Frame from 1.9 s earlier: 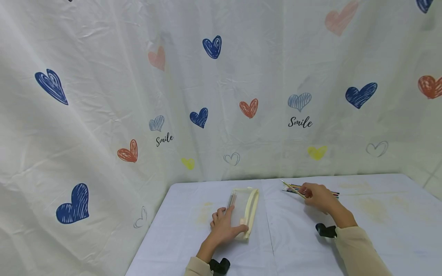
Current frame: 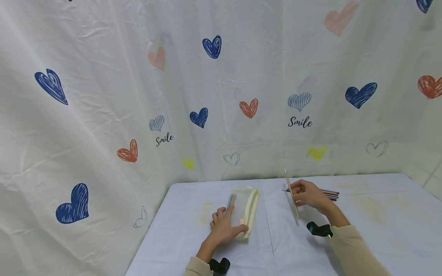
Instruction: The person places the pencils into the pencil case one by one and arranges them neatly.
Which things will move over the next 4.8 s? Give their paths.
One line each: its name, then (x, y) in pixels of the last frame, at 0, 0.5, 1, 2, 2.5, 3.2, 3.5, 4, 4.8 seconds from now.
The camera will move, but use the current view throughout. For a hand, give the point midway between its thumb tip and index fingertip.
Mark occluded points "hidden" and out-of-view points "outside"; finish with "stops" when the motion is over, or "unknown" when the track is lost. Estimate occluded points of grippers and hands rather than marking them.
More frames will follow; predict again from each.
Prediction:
yellow striped pencil: (292, 195) (290, 196) (284, 200) (266, 213) (261, 217) (254, 217) (251, 217) hidden hidden
right hand: (298, 193) (296, 194) (290, 197) (272, 210) (266, 213) (260, 212) stops

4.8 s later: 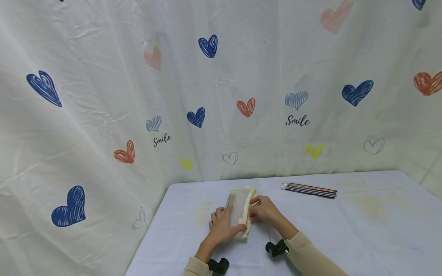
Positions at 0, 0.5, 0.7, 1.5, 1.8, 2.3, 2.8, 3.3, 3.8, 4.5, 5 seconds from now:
right hand: (257, 209) (276, 197) (286, 194) (310, 193) (313, 194) (313, 197) (314, 200) (313, 201) (312, 198) (308, 190) (305, 189)

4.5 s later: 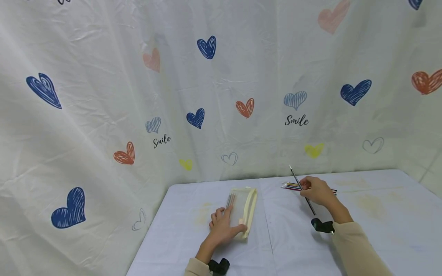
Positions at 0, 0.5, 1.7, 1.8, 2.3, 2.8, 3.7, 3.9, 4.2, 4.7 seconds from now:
dark blue striped pencil: (303, 191) (300, 190) (290, 195) (290, 196) (283, 199) (275, 205) (265, 214) (261, 216) (257, 215) (250, 215)
right hand: (308, 190) (304, 188) (296, 191) (295, 192) (290, 194) (281, 200) (270, 208) (267, 210) (263, 210) (257, 208)

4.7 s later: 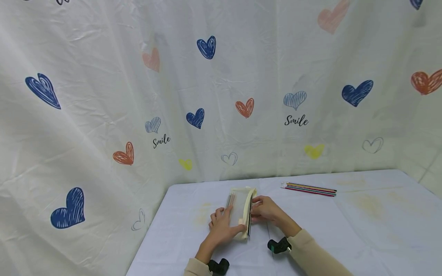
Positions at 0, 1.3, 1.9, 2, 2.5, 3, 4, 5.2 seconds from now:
dark blue striped pencil: (250, 215) (237, 210) stops
right hand: (257, 209) (260, 206) (278, 196) (282, 195) (297, 193) (310, 193) (315, 198) (308, 196)

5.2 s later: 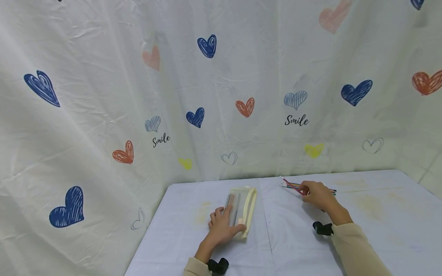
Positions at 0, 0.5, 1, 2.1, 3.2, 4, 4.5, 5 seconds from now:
red striped pencil: (304, 195) (298, 192) (295, 192) (284, 198) (265, 215) (254, 217) (250, 217) (247, 218)
right hand: (308, 196) (304, 192) (300, 190) (289, 193) (270, 209) (259, 211) (255, 209) (254, 208)

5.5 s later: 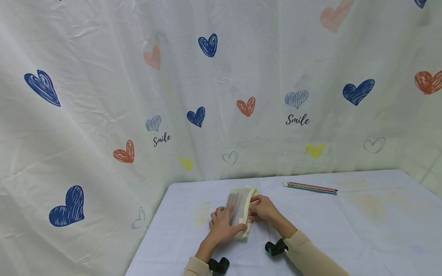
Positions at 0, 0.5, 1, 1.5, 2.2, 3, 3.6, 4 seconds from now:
right hand: (256, 207) (264, 202) (281, 195) (295, 192) (314, 192) (316, 195) (313, 196) (309, 193)

